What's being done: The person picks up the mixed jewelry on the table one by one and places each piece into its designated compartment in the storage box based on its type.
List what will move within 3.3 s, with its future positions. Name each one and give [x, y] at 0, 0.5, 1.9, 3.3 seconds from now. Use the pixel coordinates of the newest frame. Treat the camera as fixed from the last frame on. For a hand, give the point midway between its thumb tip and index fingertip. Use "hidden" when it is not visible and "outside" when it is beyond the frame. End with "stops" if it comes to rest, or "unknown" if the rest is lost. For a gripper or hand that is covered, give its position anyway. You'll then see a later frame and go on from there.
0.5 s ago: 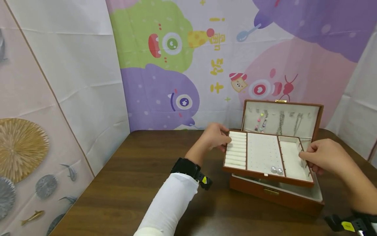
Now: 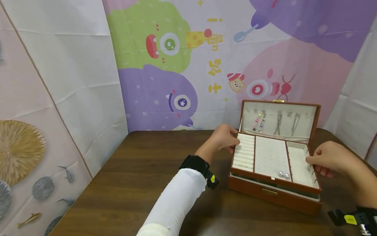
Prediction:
cream jewelry tray with compartments: [273, 160] [274, 164] [273, 169] [273, 169]
right hand: [303, 163] [305, 168] [295, 151] unknown

